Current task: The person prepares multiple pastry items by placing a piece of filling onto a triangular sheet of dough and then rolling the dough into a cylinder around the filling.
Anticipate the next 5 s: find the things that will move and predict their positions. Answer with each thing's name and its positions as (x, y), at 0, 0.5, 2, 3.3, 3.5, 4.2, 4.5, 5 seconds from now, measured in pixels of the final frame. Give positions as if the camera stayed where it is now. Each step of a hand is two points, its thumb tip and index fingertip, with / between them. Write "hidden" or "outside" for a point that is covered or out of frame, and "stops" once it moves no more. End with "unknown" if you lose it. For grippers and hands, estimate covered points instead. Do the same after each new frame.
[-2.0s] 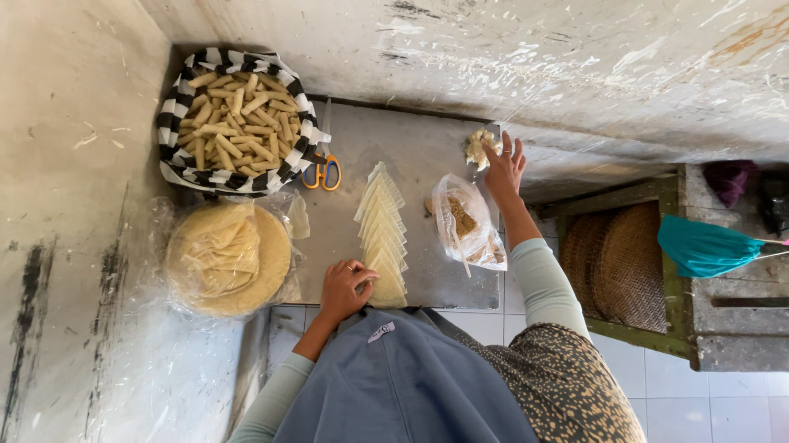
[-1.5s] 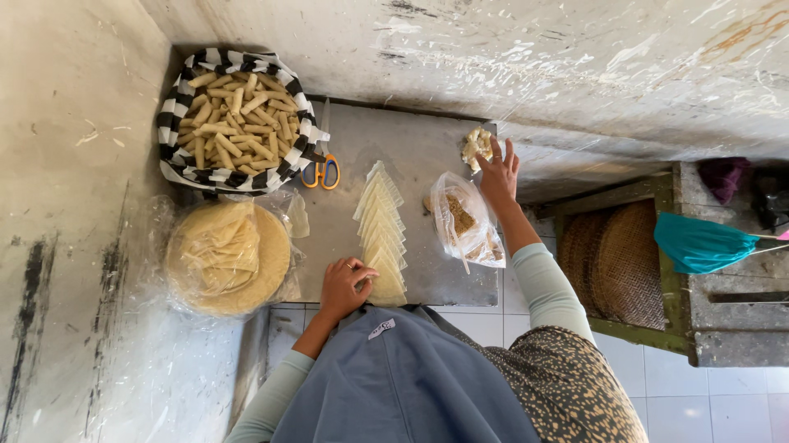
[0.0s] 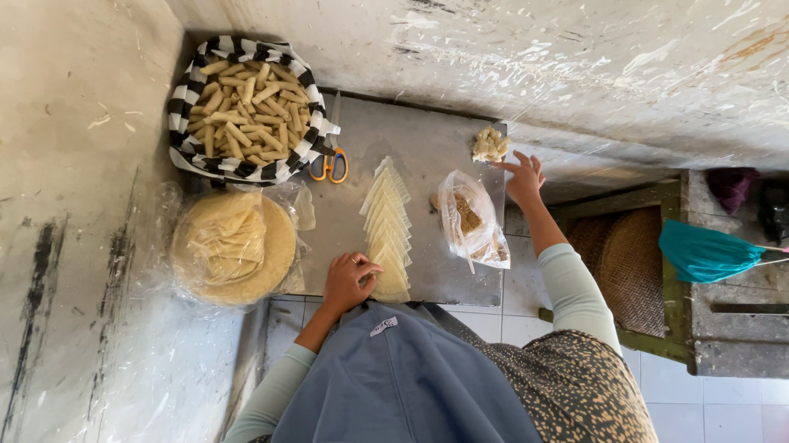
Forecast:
left hand: (374, 277)/(380, 271) (373, 277)/(379, 271) (372, 268)/(372, 262) (372, 266)/(367, 262) (372, 267)/(367, 262) (373, 269)/(372, 244) stops
right hand: (516, 183)/(498, 161) (501, 170)/(483, 145) (420, 248)/(408, 244) (424, 269)/(399, 250) (425, 255)/(394, 239) (422, 239)/(383, 239) (417, 228)/(379, 227) (422, 224)/(389, 214)

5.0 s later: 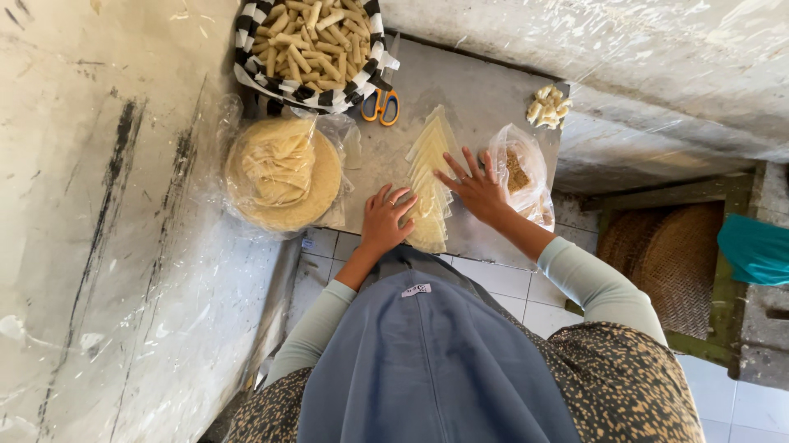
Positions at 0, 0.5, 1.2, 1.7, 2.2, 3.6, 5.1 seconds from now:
left hand: (411, 222)/(414, 198) (413, 221)/(417, 197) (412, 218)/(416, 194) (414, 215)/(418, 194) (418, 178)/(422, 157) stops
right hand: (466, 187)/(435, 171) (452, 220)/(420, 206) (460, 189)/(430, 167) (463, 180)/(430, 169) (471, 168)/(429, 158) (569, 137)/(552, 115) (472, 165)/(449, 151)

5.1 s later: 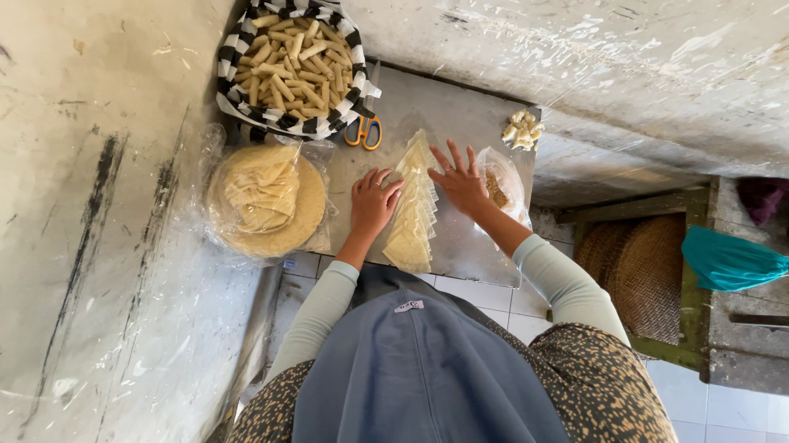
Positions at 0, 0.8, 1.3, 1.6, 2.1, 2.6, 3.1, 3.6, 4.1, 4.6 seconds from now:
right hand: (451, 182)/(427, 169) (451, 153)/(415, 142) (478, 132)/(449, 113) (538, 141)/(515, 125) (519, 148)/(501, 141) (445, 167)/(421, 149) (458, 165)/(432, 142) (451, 160)/(418, 139) (446, 166)/(414, 146) (453, 171)/(427, 141)

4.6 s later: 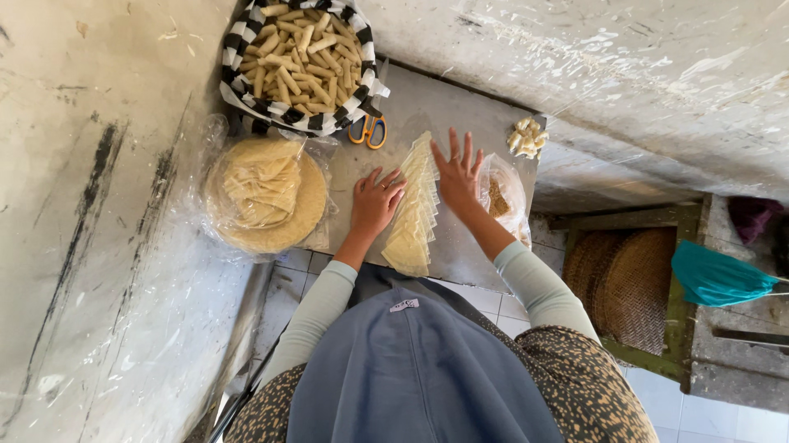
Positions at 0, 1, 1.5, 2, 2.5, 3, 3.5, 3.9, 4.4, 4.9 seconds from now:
left hand: (401, 194)/(404, 183) (397, 197)/(399, 184) (400, 200)/(399, 184) (400, 200)/(398, 183) (398, 199)/(398, 183) (402, 231)/(394, 188) (397, 242)/(382, 196) (397, 239)/(384, 200) (395, 242)/(384, 204) (384, 250)/(366, 244)
right hand: (455, 175)/(431, 144) (442, 214)/(424, 185) (442, 227)/(419, 204) (432, 228)/(420, 218) (427, 234)/(420, 221) (446, 216)/(421, 217) (458, 211)/(423, 214) (434, 231)/(422, 221) (466, 260)/(490, 258) (492, 243)/(488, 233)

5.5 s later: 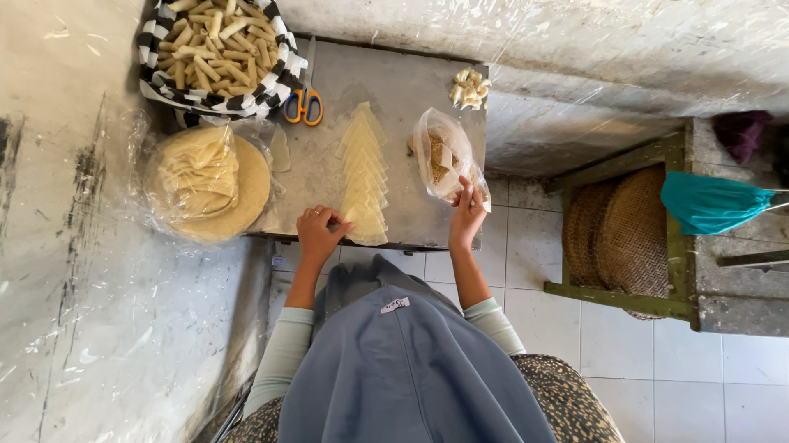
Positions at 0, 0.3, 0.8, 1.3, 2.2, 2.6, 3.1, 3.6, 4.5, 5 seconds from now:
small white plastic spoon: (456, 176) (454, 172) (457, 176) (453, 176) (376, 219) (387, 216) (457, 159) (446, 152) stops
left hand: (353, 225)/(339, 223) (353, 223)/(340, 221) (351, 220)/(337, 220) (350, 219)/(338, 216) (345, 218)/(340, 200) (346, 219)/(341, 199) (350, 221)/(342, 200) (352, 221)/(339, 209) (354, 227)/(355, 211) (358, 211)/(355, 208)
right hand: (468, 185)/(460, 178) (466, 184)/(459, 177) (465, 186)/(460, 179) (474, 192)/(463, 185) (401, 238)/(395, 226) (414, 227)/(405, 222) (472, 174)/(466, 170) (441, 192)/(454, 191) (366, 223)/(371, 204) (366, 222)/(364, 198)

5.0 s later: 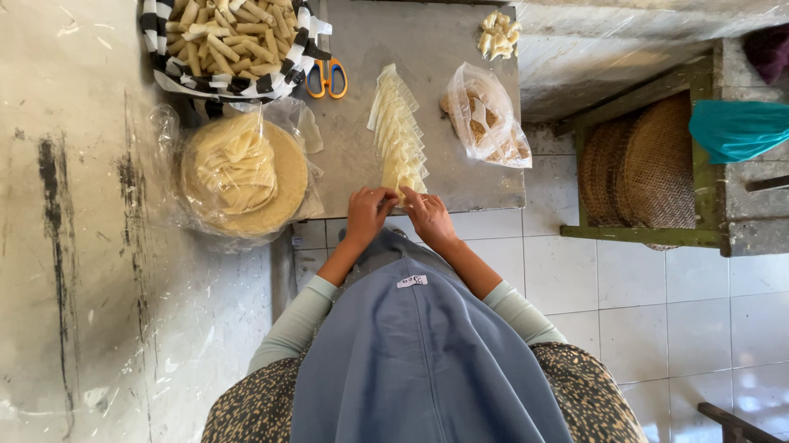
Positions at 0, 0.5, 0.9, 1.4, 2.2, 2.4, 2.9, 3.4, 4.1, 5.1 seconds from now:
triangular pastry wrapper: (401, 201) (401, 200) (398, 198) (398, 197) (398, 189) (399, 187) (398, 186) (400, 190) (381, 71) hidden
left hand: (398, 201)/(394, 197) (395, 202)/(392, 198) (394, 197)/(390, 192) (395, 198)/(389, 194) (397, 188)/(389, 185) (394, 189)/(384, 186) (393, 187)/(386, 184) (391, 196)/(373, 182) (389, 199)/(378, 197) (386, 201)/(381, 192)
right hand: (406, 210)/(403, 187) (406, 201)/(409, 192) (408, 197)/(408, 192) (408, 198)/(409, 193) (408, 189)/(409, 184) (408, 189)/(411, 184) (408, 185)/(406, 181) (410, 189)/(407, 184) (382, 82)/(386, 58) (512, 140)/(501, 134)

